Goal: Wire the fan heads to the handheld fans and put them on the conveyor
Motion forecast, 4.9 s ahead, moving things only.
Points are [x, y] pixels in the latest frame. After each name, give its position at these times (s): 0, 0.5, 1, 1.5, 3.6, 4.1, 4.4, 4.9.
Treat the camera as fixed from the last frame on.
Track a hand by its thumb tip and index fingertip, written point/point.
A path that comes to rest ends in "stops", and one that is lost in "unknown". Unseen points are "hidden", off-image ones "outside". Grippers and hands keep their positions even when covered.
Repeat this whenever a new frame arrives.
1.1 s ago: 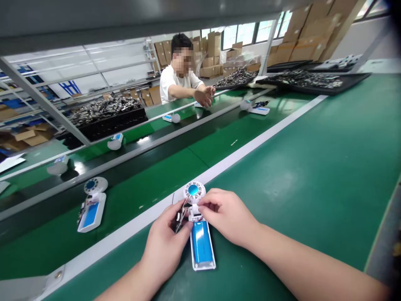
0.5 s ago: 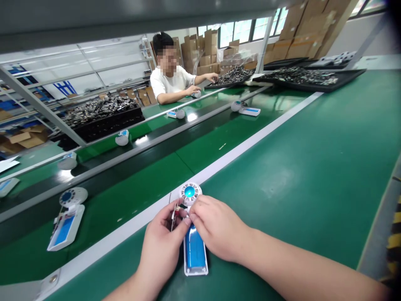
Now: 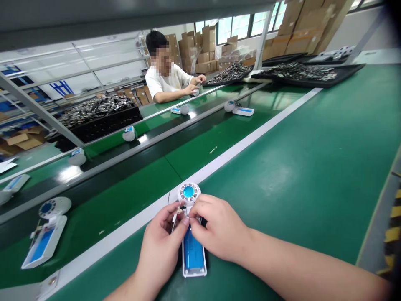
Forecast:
white handheld fan with blue battery: [192, 229] [193, 233] [194, 235] [193, 234] [94, 189] stops
white handheld fan with blue battery: [239, 110] [239, 110] [239, 110] [239, 110] [195, 133] [198, 211] [190, 235] [186, 228]
left hand: [189, 217]/[184, 205] [184, 223]/[192, 209] [183, 224]/[194, 208] [184, 226]/[196, 211] [199, 139]/[193, 137] [180, 205]/[179, 220] [185, 211]/[184, 229] [179, 216]/[180, 200]
right hand: [194, 219]/[193, 225] [195, 218]/[197, 224] [196, 217]/[196, 224] [193, 216]/[190, 221] [206, 190]/[198, 188] [208, 189]/[199, 173] [196, 219]/[199, 217] [195, 205]/[191, 209]

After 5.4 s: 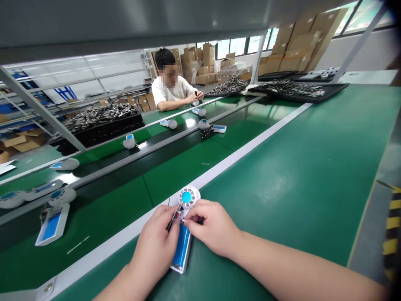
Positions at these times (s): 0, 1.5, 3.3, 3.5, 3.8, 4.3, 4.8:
white handheld fan with blue battery: [184, 230] [204, 232] [98, 188] stops
white handheld fan with blue battery: [212, 127] [212, 127] [162, 149] [158, 166] [179, 212] [190, 231] [191, 229]
left hand: [179, 218]/[186, 211] [185, 227]/[194, 220] [163, 146]/[159, 144] [158, 156]/[155, 155] [183, 196]/[180, 192] [189, 215]/[188, 216] [188, 216]/[184, 206]
right hand: [188, 221]/[185, 226] [190, 222]/[190, 228] [196, 210]/[186, 204] [196, 205]/[188, 201] [195, 201]/[191, 199] [190, 217]/[187, 220] [192, 218]/[189, 222]

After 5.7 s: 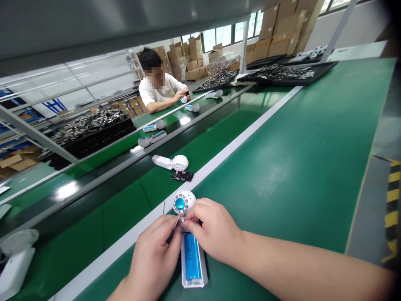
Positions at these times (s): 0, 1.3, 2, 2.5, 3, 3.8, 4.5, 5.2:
white handheld fan with blue battery: [189, 239] [66, 205] stops
white handheld fan with blue battery: [170, 163] [152, 176] [186, 232] [175, 235] [172, 241] [175, 249] stops
left hand: [179, 229]/[187, 221] [160, 181]/[151, 167] [169, 191]/[171, 187] [178, 244]/[174, 220] [157, 235]/[158, 230] [176, 230]/[173, 216] [173, 231]/[172, 218] [174, 235]/[174, 230]
right hand: [187, 221]/[189, 227] [193, 207]/[182, 202] [190, 213]/[190, 214] [181, 225]/[183, 224] [182, 229]/[176, 220] [181, 232]/[181, 239] [186, 226]/[181, 232] [182, 232]/[180, 237]

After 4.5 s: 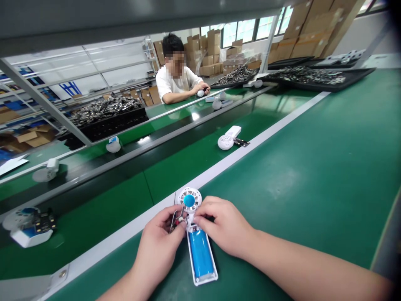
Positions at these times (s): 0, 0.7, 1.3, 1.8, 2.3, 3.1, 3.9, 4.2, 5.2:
white handheld fan with blue battery: [197, 237] [198, 239] [198, 236] [198, 239] [181, 213] [78, 205] stops
white handheld fan with blue battery: [229, 138] [229, 138] [229, 138] [229, 138] [229, 138] [173, 169] [194, 222] [194, 223] [205, 236]
left hand: [186, 220]/[184, 208] [187, 225]/[185, 220] [189, 227]/[193, 215] [191, 230]/[199, 217] [166, 200]/[165, 192] [172, 150]/[166, 150] [187, 223]/[177, 229] [176, 207]/[172, 207] [188, 225]/[195, 218]
right hand: [198, 218]/[193, 223] [195, 223]/[193, 228] [196, 221]/[197, 228] [197, 222]/[196, 230] [192, 220]/[192, 213] [210, 195]/[203, 189] [197, 208]/[193, 213] [197, 208]/[194, 215] [196, 218]/[195, 228]

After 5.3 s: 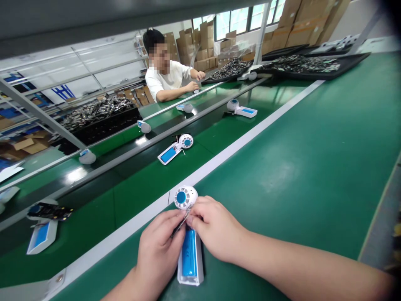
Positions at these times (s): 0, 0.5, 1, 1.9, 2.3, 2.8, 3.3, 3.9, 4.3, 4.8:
white handheld fan with blue battery: [189, 236] [181, 237] [103, 183] [14, 216] [14, 216] [14, 216] [14, 216] [14, 216] [14, 216] hidden
white handheld fan with blue battery: [175, 149] [175, 149] [175, 149] [172, 228] [173, 237] [173, 232] [188, 242] [199, 242] [201, 240] [145, 231]
left hand: [182, 223]/[188, 215] [184, 226]/[192, 220] [110, 173]/[98, 168] [171, 221]/[172, 232] [153, 212]/[165, 199] [164, 208]/[169, 207] [178, 224]/[181, 217] [178, 232]/[190, 217] [178, 234]/[192, 219] [152, 205]/[156, 200]
right hand: [189, 216]/[190, 228] [190, 216]/[193, 225] [196, 203]/[183, 197] [194, 216]/[180, 219] [184, 228]/[179, 226] [183, 221]/[182, 223] [188, 224]/[188, 231] [190, 225]/[191, 232] [188, 225]/[192, 235] [181, 225]/[182, 217]

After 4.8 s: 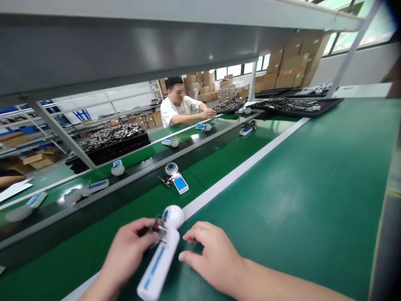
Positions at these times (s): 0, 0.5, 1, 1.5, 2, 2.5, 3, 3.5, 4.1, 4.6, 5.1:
white handheld fan with blue battery: [163, 249] [100, 204] [100, 204] [100, 204] [100, 204] [100, 204] [100, 204] [100, 204] [100, 204] hidden hidden
white handheld fan with blue battery: [177, 178] [177, 178] [157, 190] [185, 239] [193, 252] [192, 253] [188, 258] [198, 257] [200, 257] [171, 212] [148, 176]
white handheld fan with blue battery: [248, 128] [248, 128] [248, 128] [248, 128] [248, 128] [248, 128] [248, 128] [248, 128] [248, 128] [248, 128] [213, 152]
left hand: [157, 230]/[161, 225] [158, 194]/[160, 187] [161, 189]/[152, 192] [177, 235]/[176, 228] [184, 241]/[187, 231] [189, 239]/[190, 237] [183, 239]/[186, 226] [186, 247]/[193, 238] [187, 248]/[195, 240] [159, 201]/[158, 199] [197, 160]/[193, 163]
right hand: [184, 254]/[185, 245] [190, 245]/[187, 242] [190, 248]/[186, 246] [195, 222]/[193, 226] [198, 234]/[194, 237] [194, 236]/[192, 239] [194, 242]/[195, 249] [198, 244]/[199, 250] [198, 243]/[199, 250] [194, 232]/[192, 226] [200, 229]/[197, 230]

